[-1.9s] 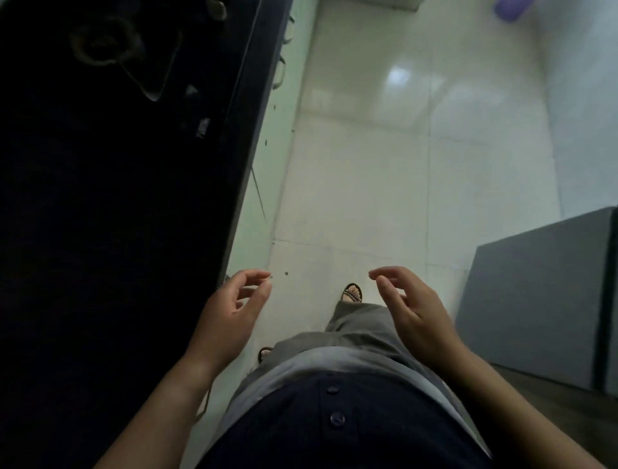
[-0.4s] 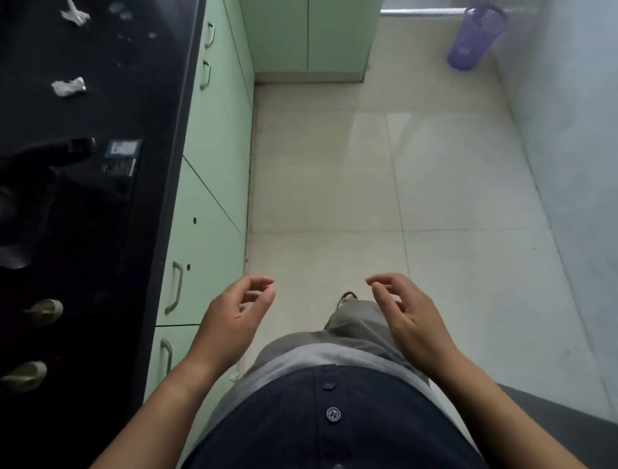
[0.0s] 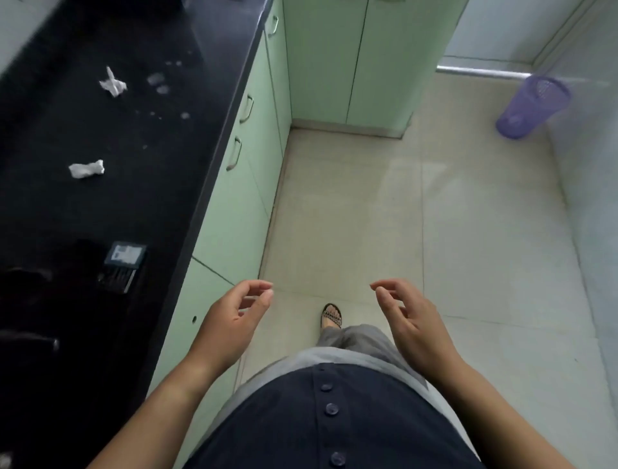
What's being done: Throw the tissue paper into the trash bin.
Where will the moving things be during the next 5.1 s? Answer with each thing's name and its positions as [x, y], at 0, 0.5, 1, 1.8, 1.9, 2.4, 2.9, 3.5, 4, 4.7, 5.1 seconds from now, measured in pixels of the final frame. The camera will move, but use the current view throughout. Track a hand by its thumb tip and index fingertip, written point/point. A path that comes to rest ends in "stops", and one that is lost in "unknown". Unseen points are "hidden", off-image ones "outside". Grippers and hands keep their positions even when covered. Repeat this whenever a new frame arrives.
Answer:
crumpled white tissue: [113, 84] [113, 84] [113, 84] [113, 84] [113, 84] [117, 89] [80, 102] [78, 168] [77, 179] [80, 186] [84, 167]
twisted white tissue: [87, 169] [87, 169] [87, 169] [87, 169] [87, 169] [87, 169] [87, 169] [86, 179] [85, 187] [80, 186] [84, 168]
left hand: [270, 291]/[275, 287] [268, 120]/[272, 121] [217, 1]/[219, 7] [121, 72]/[113, 83] [109, 84]/[95, 94] [113, 106]/[89, 115] [109, 142]/[89, 156] [104, 190]/[81, 195] [103, 191]/[83, 196] [110, 201]/[88, 207] [112, 201]/[90, 207]
right hand: [377, 290]/[367, 289] [334, 109]/[329, 116] outside [115, 30]/[109, 38] [103, 47]/[93, 52] [115, 84]/[109, 92] [77, 99]/[80, 103] [73, 170]/[58, 169] [79, 175]/[77, 176] [80, 186]/[73, 185] [87, 170]/[82, 171]

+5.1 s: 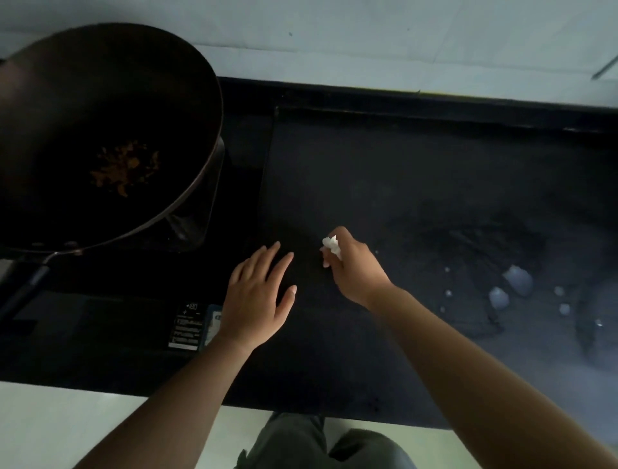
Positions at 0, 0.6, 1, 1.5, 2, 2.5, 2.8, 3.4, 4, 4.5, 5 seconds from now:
crumpled white tissue: [332, 245] outside outside hidden hidden hidden hidden hidden outside outside hidden
twisted white tissue: [332, 245] outside outside outside hidden hidden hidden hidden outside hidden hidden
left hand: [292, 286]/[287, 255] [323, 296]/[314, 263] outside outside unknown
right hand: [327, 252]/[327, 244] [413, 302]/[416, 323] outside outside unknown

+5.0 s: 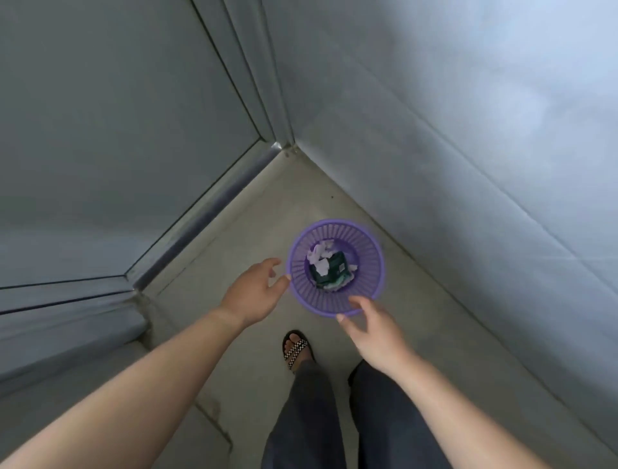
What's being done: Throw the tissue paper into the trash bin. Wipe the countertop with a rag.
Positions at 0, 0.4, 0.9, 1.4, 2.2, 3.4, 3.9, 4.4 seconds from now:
left hand: [288, 274]/[280, 257] outside/[182, 443] unknown
right hand: [339, 313]/[348, 295] outside/[405, 411] unknown

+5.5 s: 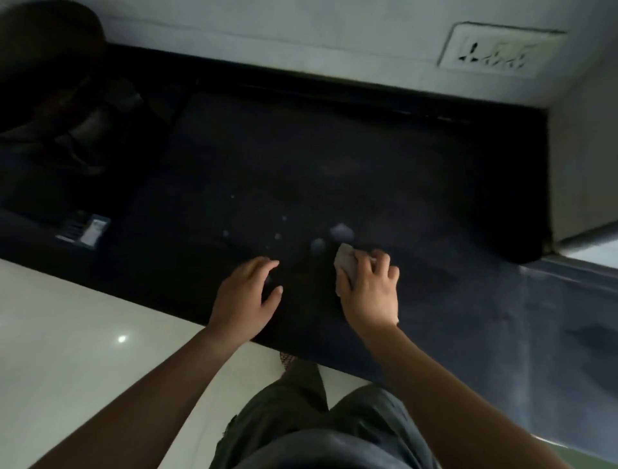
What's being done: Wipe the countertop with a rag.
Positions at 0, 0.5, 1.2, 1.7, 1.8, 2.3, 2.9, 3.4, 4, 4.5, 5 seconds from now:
light grey rag: [350, 264] [341, 247] [335, 258] [313, 264] [319, 257] [281, 254] [240, 235] [236, 232] [296, 250] [305, 191] [299, 247]
left hand: [281, 287]/[277, 260] [237, 281]/[222, 249] [236, 283]/[221, 252] [219, 272]/[216, 252] [207, 263]/[205, 241] [182, 225]/[193, 205] [181, 223]/[193, 204] [180, 223]/[191, 203] [201, 238]/[214, 218] [201, 241]/[212, 218] [199, 253]/[207, 225]
right hand: [343, 269]/[360, 251] [332, 247]/[347, 236] [331, 257]/[338, 239] [305, 267]/[314, 249] [311, 255]/[320, 242] [261, 246]/[277, 237] [218, 227]/[234, 215] [211, 229]/[228, 216] [277, 243]/[293, 233] [291, 190]/[306, 184] [283, 244]/[296, 235]

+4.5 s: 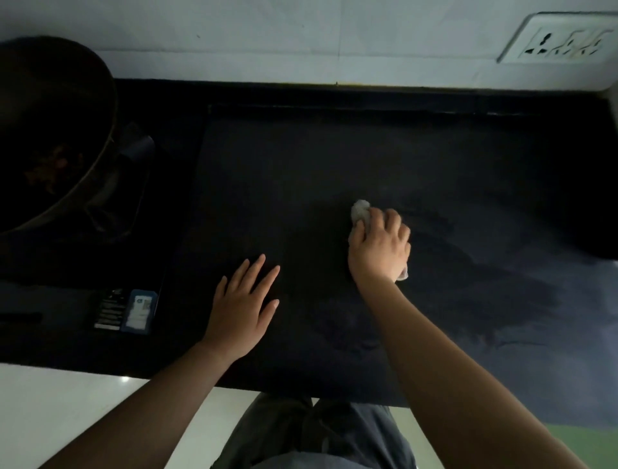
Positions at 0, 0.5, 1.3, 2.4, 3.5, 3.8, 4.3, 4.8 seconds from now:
light grey rag: [362, 216] [371, 281] [332, 295] [462, 313] [343, 277] [317, 222] [344, 291] [384, 329]
left hand: [275, 299]/[275, 267] [274, 312]/[272, 277] [253, 341]/[257, 304] [372, 364]/[354, 325] [266, 296]/[253, 270] [260, 299]/[252, 271] [254, 310]/[252, 280] [280, 337]/[272, 298]
right hand: [362, 223]/[373, 211] [373, 287]/[378, 272] [328, 305]/[341, 288] [469, 320]/[466, 298] [349, 283]/[350, 263] [315, 227]/[326, 211] [340, 297]/[348, 278] [376, 339]/[387, 316]

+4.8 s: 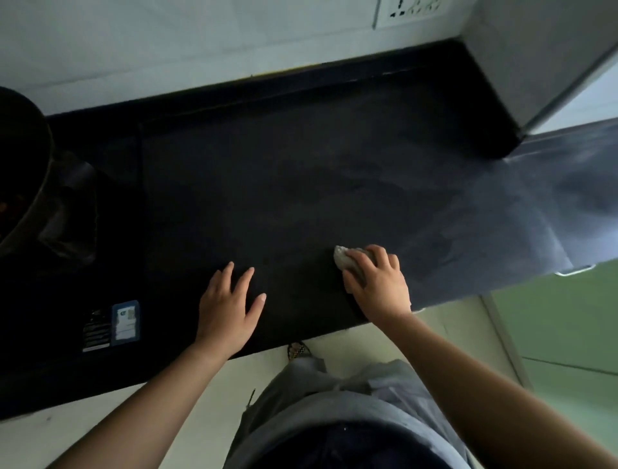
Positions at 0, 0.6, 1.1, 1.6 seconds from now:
light grey rag: [350, 261] outside outside outside
left hand: [264, 294]/[249, 270] [573, 356]/[562, 340] outside outside
right hand: [346, 270]/[350, 251] outside outside outside

